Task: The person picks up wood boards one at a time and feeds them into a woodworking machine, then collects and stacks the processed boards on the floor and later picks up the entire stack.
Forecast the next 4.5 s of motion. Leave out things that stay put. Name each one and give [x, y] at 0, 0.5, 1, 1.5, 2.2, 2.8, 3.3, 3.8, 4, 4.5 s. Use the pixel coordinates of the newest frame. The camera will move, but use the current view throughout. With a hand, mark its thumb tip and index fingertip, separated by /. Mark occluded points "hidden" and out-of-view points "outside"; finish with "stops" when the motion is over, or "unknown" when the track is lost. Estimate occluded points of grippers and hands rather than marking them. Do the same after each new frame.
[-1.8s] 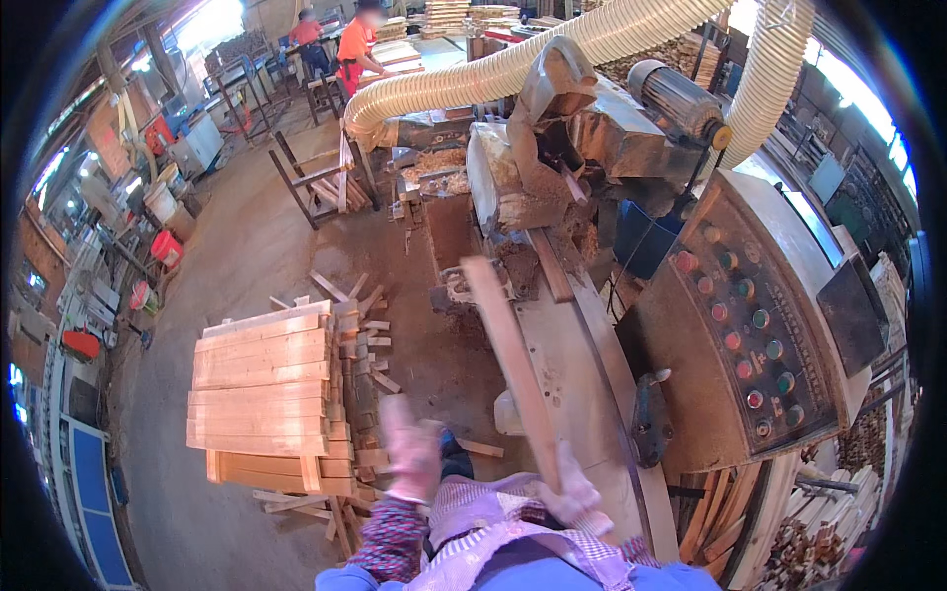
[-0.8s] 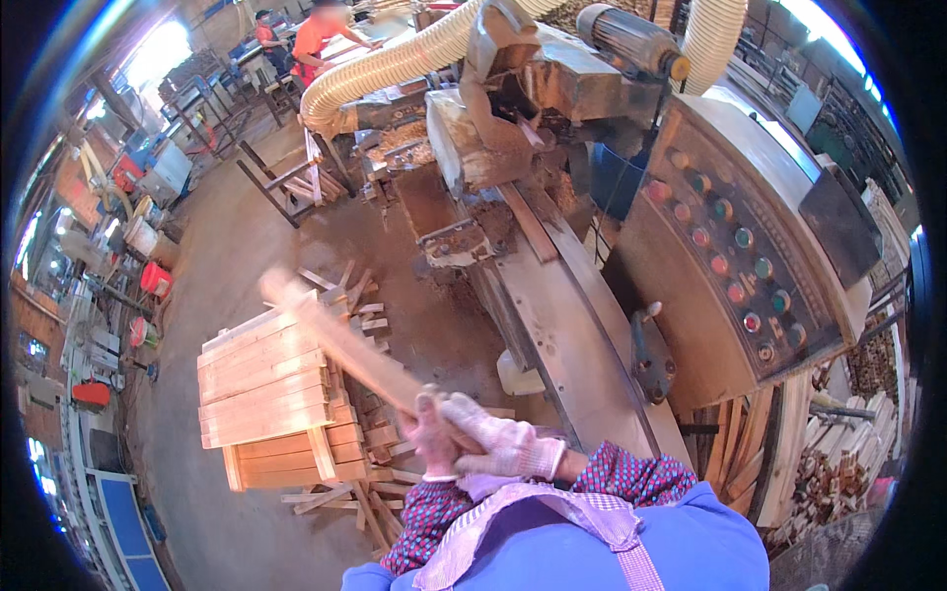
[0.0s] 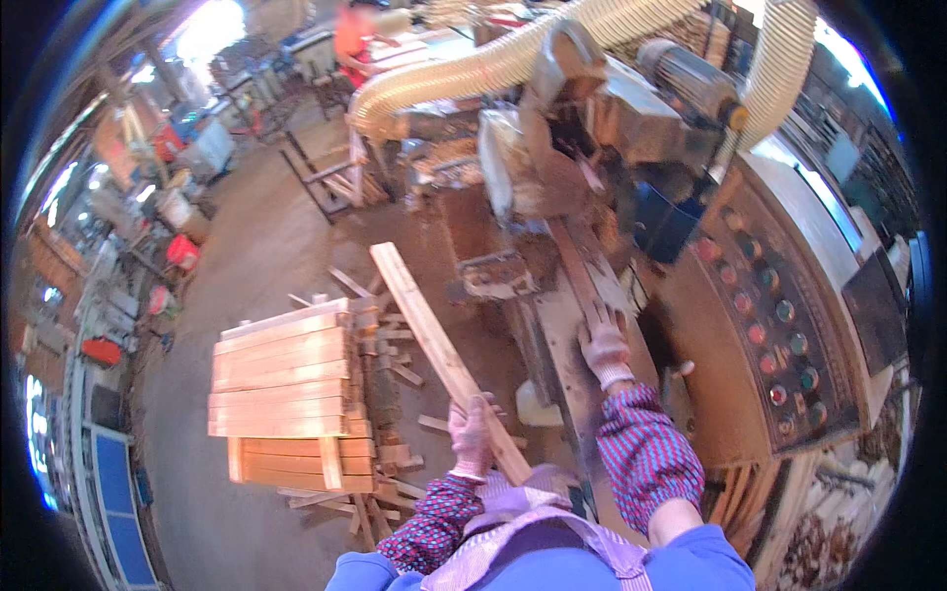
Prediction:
wooden board: [577, 273] [555, 243] hidden hidden hidden hidden hidden hidden hidden hidden
wooden board: [444, 359] [590, 380] [576, 282] [566, 254] hidden hidden hidden hidden hidden hidden
wooden board: [275, 428] [275, 428] [274, 447] [485, 365] [589, 338] [569, 258] hidden hidden hidden hidden
wooden board: [275, 415] [275, 415] [276, 436] [441, 359] [425, 359] [487, 338] [587, 302] [563, 260] [563, 260] hidden
wooden board: [277, 403] [277, 403] [277, 403] [277, 403] [277, 403] [277, 403] [277, 410] [315, 424] [415, 363] [583, 308]
wooden board: [277, 392] [277, 392] [277, 392] [277, 392] [277, 392] [277, 392] [277, 395] [313, 415] [406, 363] [489, 362]
left hand: [475, 398]/[474, 393] [302, 423]/[297, 425] [288, 447]/[295, 440] [487, 415]/[471, 397] [464, 404]/[455, 397] [516, 419]/[494, 385] [294, 410]/[302, 405] [371, 445]/[366, 425] [461, 414]/[453, 403] [515, 409]/[511, 398]
right hand: [582, 329]/[589, 307] [600, 494]/[620, 462] [587, 347]/[602, 322] [525, 484]/[544, 445] [604, 447]/[623, 415] [526, 466]/[547, 413] [601, 389]/[610, 361] [457, 432]/[452, 387] [483, 483]/[490, 428] [604, 398]/[613, 371]

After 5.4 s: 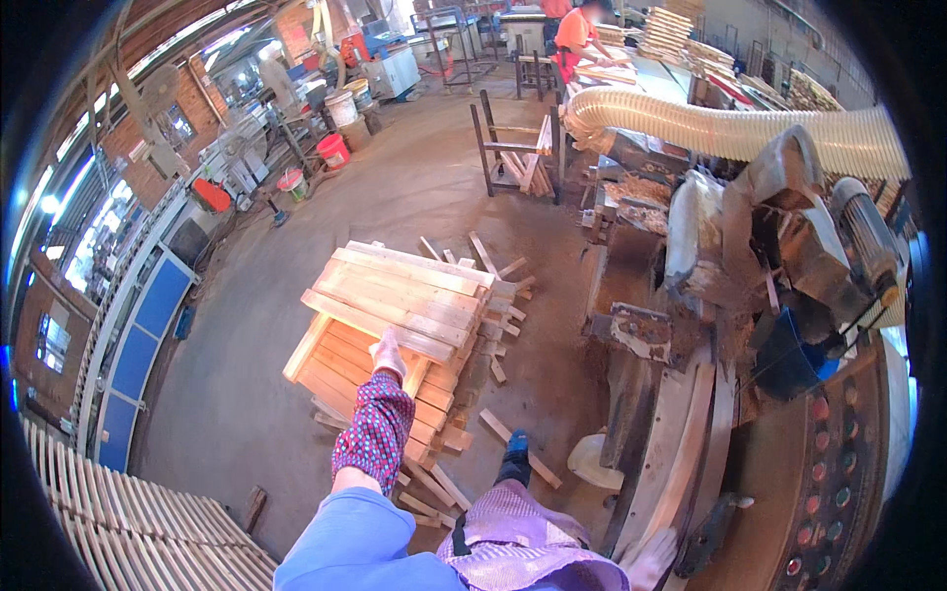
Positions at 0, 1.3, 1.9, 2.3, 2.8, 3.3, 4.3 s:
wooden board: [376, 327] [685, 444] [715, 350] hidden hidden hidden hidden
wooden board: [383, 313] [538, 379] [647, 410] [704, 419] [748, 373] [748, 373] hidden
wooden board: [392, 300] [392, 300] [392, 300] [383, 315] [431, 375] [663, 496] [712, 322]
wooden board: [397, 291] [397, 291] [397, 291] [390, 304] [434, 367] [580, 395] [677, 476]
left hand: [391, 328]/[390, 338] [575, 424]/[563, 407] [572, 437]/[571, 409] [383, 315]/[397, 318] [452, 399]/[461, 383] [573, 435]/[578, 436] [417, 302]/[385, 306]
right hand: [645, 539]/[673, 522] [656, 499]/[673, 479] [591, 526]/[630, 492] [652, 514]/[670, 493] [588, 438]/[603, 407] [603, 583]/[631, 566] [614, 568]/[645, 552]

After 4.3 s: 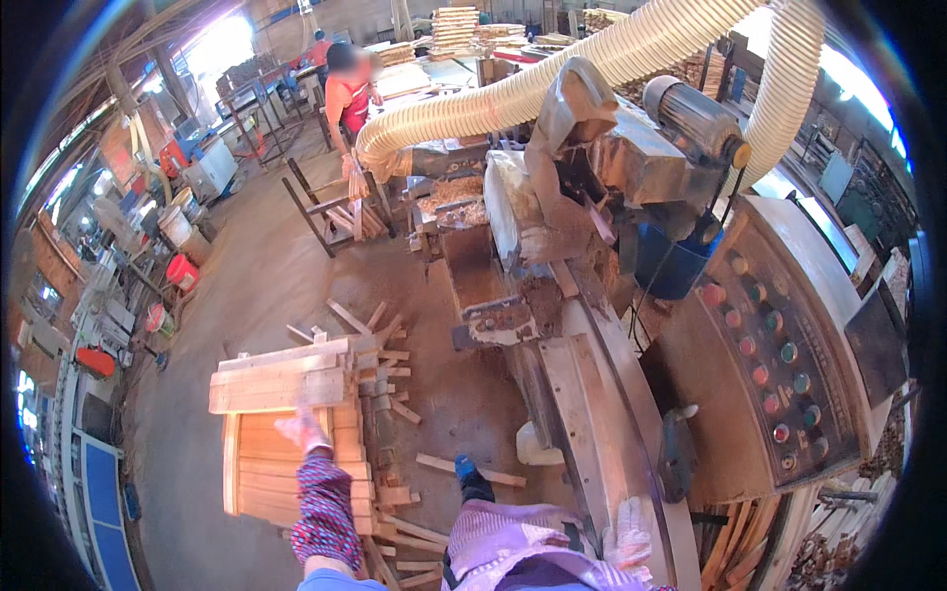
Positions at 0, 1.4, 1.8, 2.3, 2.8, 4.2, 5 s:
wooden board: [277, 400] [582, 349] [571, 316] hidden hidden hidden hidden
wooden board: [277, 389] [459, 408] [442, 386] [590, 358] [569, 315] hidden hidden
wooden board: [278, 380] [278, 380] [278, 380] [280, 389] [326, 439] [565, 282] hidden
wooden board: [278, 372] [278, 372] [278, 372] [280, 379] [328, 430] [565, 401] [568, 307]
wooden board: [281, 365] [281, 365] [281, 365] [281, 365] [281, 365] [281, 365] [290, 408]
wooden board: [283, 361] [283, 361] [283, 361] [283, 361] [283, 361] [283, 361] [293, 401]
left hand: [294, 396]/[271, 412] [484, 442]/[490, 444] [498, 440]/[496, 425] [284, 387]/[295, 390] [355, 454]/[352, 435] [420, 421]/[393, 401] [301, 409]/[316, 406]
right hand: [607, 529]/[625, 501] [594, 432]/[604, 408] [508, 501]/[505, 446] [609, 450]/[615, 422] [480, 434]/[482, 393] [577, 518]/[597, 482] [520, 387]/[527, 364]

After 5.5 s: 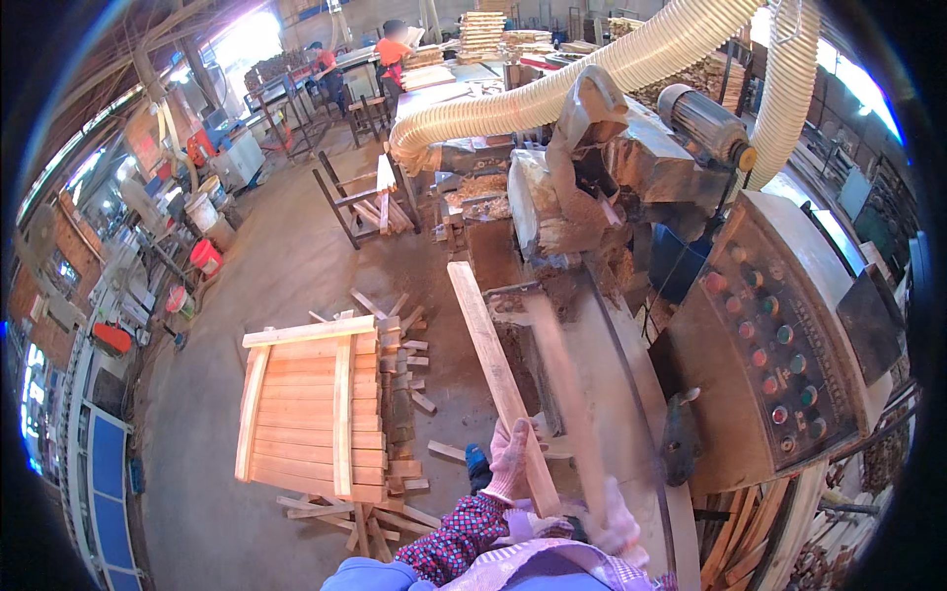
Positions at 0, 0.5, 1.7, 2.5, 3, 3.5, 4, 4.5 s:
wooden board: [570, 406] [599, 307] hidden hidden hidden hidden hidden hidden
wooden board: [499, 381] [476, 367] [578, 299] hidden hidden hidden hidden hidden
wooden board: [308, 331] [308, 331] [316, 318] [605, 367] [539, 274] [539, 274] hidden hidden
wooden board: [345, 414] [345, 414] [345, 414] [348, 375] [423, 394] [616, 407] [592, 311] hidden
wooden board: [337, 414] [337, 414] [337, 414] [341, 375] [413, 398] [479, 387] [474, 380] [594, 396]
left hand: [522, 420]/[520, 415] [503, 409]/[503, 405] [328, 334]/[331, 332] [364, 440]/[326, 421] [444, 430]/[450, 421] [510, 450]/[511, 428] [524, 436]/[520, 417] [311, 434]/[282, 424]
right hand: [583, 515]/[608, 482] [611, 365]/[618, 344] [579, 340]/[585, 318] [612, 479]/[621, 452] [530, 409]/[533, 380] [623, 506]/[639, 478] [562, 407]/[566, 381] [618, 506]/[633, 480]

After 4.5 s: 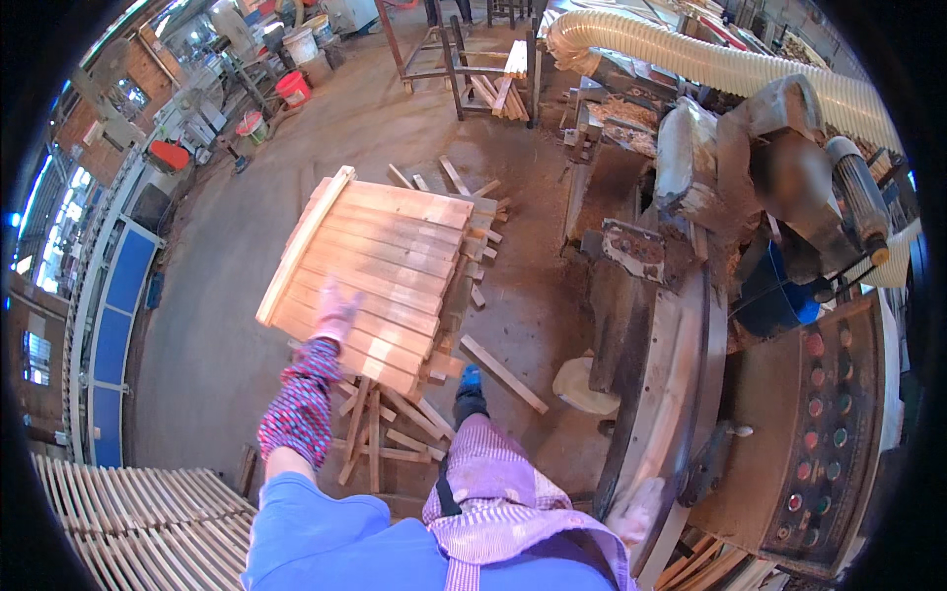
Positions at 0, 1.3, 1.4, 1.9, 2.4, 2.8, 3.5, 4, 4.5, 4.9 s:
wooden board: [676, 384] [636, 388] [655, 403] [694, 282] [683, 246] hidden hidden hidden hidden hidden
wooden board: [303, 242] [303, 242] [303, 242] [315, 223] [571, 301] [676, 352] [707, 270] hidden hidden hidden
wooden board: [343, 356] [343, 356] [343, 356] [343, 356] [343, 356] [332, 360] [537, 366] [702, 304] [701, 272] hidden
wooden board: [349, 338] [349, 338] [349, 338] [349, 338] [349, 338] [339, 342] [501, 366] [572, 330] [614, 347] [691, 311]
wooden board: [357, 319] [357, 319] [357, 319] [357, 319] [357, 319] [357, 319] [357, 319] [357, 319] [357, 319] [341, 339]
wooden board: [364, 301] [364, 301] [364, 301] [364, 301] [364, 301] [364, 301] [364, 301] [364, 301] [364, 301] [348, 320]
left hand: [361, 293]/[332, 273] [403, 301]/[389, 278] [340, 285]/[320, 268] [301, 276]/[293, 274] [414, 367]/[418, 338] [330, 356]/[333, 357] [503, 377]/[514, 378] [562, 353]/[572, 357] [501, 344]/[490, 328] [350, 341]/[357, 337]
right hand: [628, 496]/[654, 479] [608, 492]/[634, 470] [625, 505]/[648, 488] [700, 330]/[711, 310] [551, 453]/[588, 417] [654, 434]/[677, 415] [545, 478]/[567, 437] [682, 369]/[697, 346] [598, 465]/[627, 432] [671, 397]/[688, 378]

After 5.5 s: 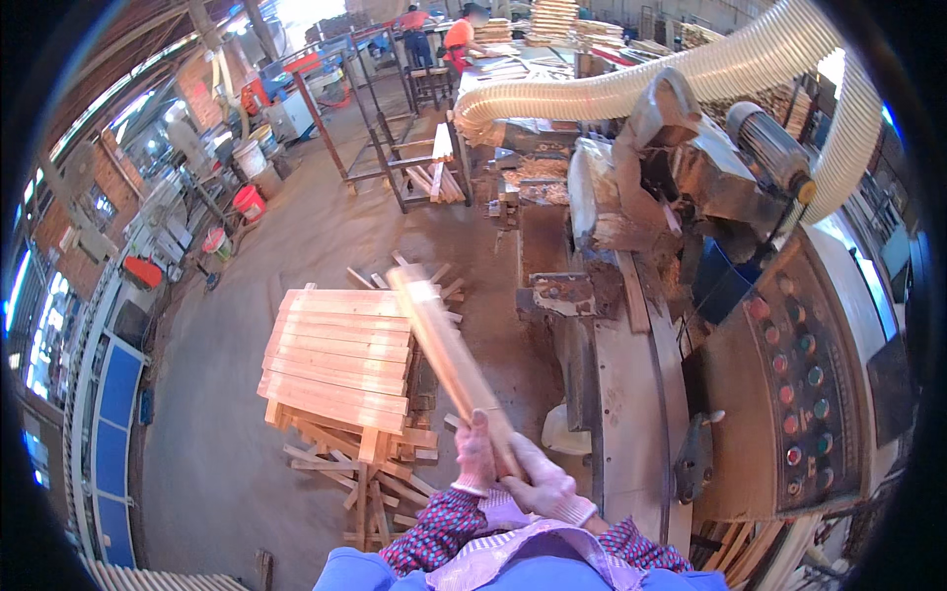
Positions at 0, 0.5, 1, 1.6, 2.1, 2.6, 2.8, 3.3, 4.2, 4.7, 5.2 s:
wooden board: [454, 359] [639, 324] [640, 301] hidden hidden hidden hidden hidden hidden hidden hidden
wooden board: [442, 365] [502, 369] [547, 365] [639, 321] [644, 295] hidden hidden hidden hidden hidden hidden
wooden board: [330, 408] [330, 408] [330, 408] [325, 418] [457, 361] [638, 340] [640, 299] [637, 280] hidden hidden hidden
wooden board: [334, 392] [334, 392] [334, 392] [330, 410] [439, 367] [523, 373] [512, 359] [603, 410] [633, 288] hidden hidden
pair of wooden boards: [337, 371] [337, 371] [337, 371] [337, 371] [337, 371] [337, 371] [337, 371] [337, 371] [331, 396] [349, 421] [377, 398]
small thin wooden stick: [672, 219] [672, 219] [672, 219] [672, 219] [672, 219] [672, 219] [672, 219] [672, 219] [672, 219] [689, 182] [687, 318]
left hand: [480, 415]/[483, 410] [513, 409]/[519, 404] [531, 431]/[512, 403] [328, 414]/[337, 412] [475, 409]/[475, 403] [534, 418]/[535, 421] [527, 410]/[528, 411] [431, 396]/[424, 381] [339, 402]/[346, 403] [349, 425]/[363, 419] [385, 412]/[395, 399]
right hand: [508, 481]/[519, 439] [635, 411]/[644, 389] [559, 493]/[582, 454] [643, 427]/[657, 403] [503, 470]/[514, 420] [627, 435]/[636, 413] [637, 347]/[642, 325] [596, 521]/[618, 490] [649, 235]/[679, 221] [705, 172]/[695, 192] [706, 323]/[702, 321]

